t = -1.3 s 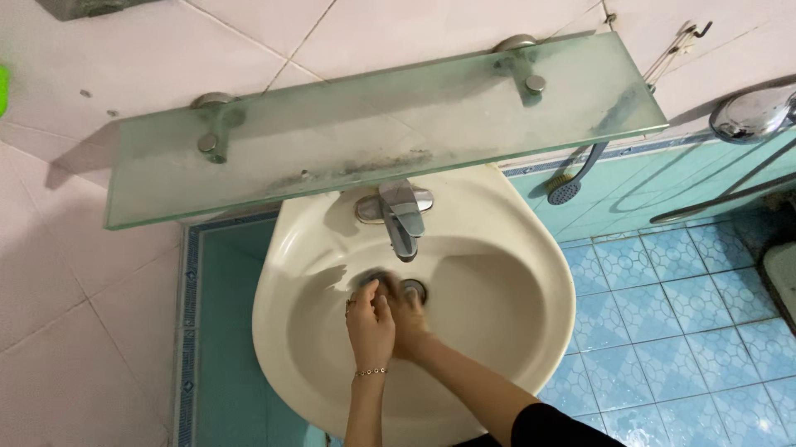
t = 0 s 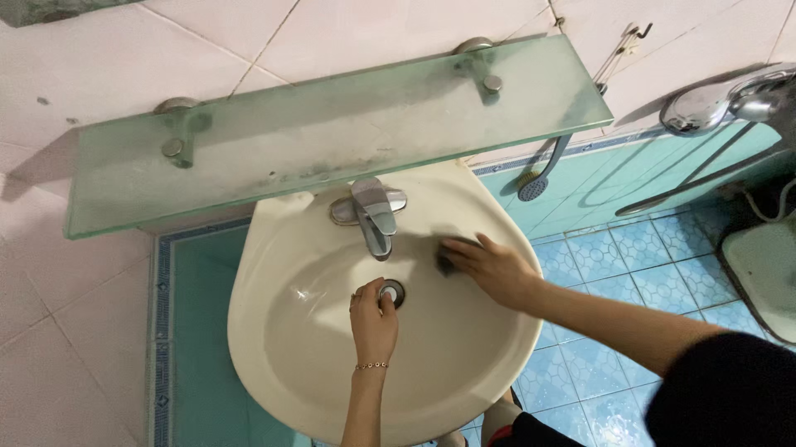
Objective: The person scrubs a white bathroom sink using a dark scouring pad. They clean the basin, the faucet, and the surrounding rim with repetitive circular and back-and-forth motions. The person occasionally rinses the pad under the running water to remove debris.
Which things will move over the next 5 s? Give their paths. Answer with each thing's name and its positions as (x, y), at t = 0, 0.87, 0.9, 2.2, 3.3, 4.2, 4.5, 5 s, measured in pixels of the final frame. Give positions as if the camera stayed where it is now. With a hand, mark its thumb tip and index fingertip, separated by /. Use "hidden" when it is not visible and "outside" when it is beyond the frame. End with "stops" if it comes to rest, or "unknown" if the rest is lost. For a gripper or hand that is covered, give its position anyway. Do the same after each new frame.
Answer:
dark scouring pad: (455, 255) (296, 318) (296, 314) hidden (311, 251) (254, 315) (310, 200) (338, 246)
left hand: (385, 295)/(384, 281) (359, 301)/(345, 289) (357, 299)/(343, 286) (346, 299)/(341, 285) (355, 296)/(351, 279) (322, 297)/(317, 280) (322, 299)/(316, 280) (337, 297)/(332, 278)
right hand: (483, 279)/(457, 260) (317, 348)/(317, 337) (316, 341)/(315, 331) (326, 363)/(325, 330) (314, 301)/(310, 270) (333, 297)/(326, 281) (322, 230)/(310, 193) (356, 274)/(334, 245)

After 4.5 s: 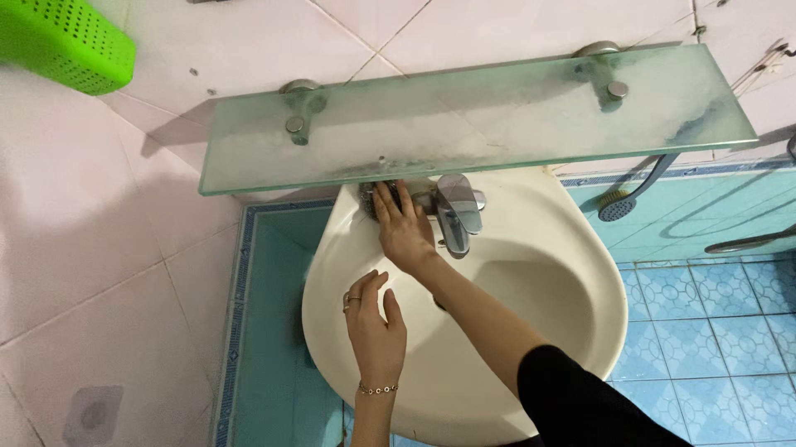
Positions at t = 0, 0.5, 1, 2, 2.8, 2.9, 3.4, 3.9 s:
dark scouring pad: (379, 199) (401, 246) (507, 192) (577, 265) (464, 326) (449, 334) (376, 374) (321, 310)
left hand: (388, 293)/(384, 275) (402, 294)/(399, 274) (431, 294)/(429, 275) (490, 317)/(486, 296) (479, 371)/(477, 363) (462, 376)/(459, 362) (375, 384)/(371, 365) (324, 376)/(315, 350)
right hand: (387, 229)/(380, 192) (415, 276)/(398, 245) (507, 225)/(505, 184) (578, 299)/(569, 261) outside/(479, 415) outside/(462, 414) (381, 430)/(366, 385) (316, 351)/(312, 313)

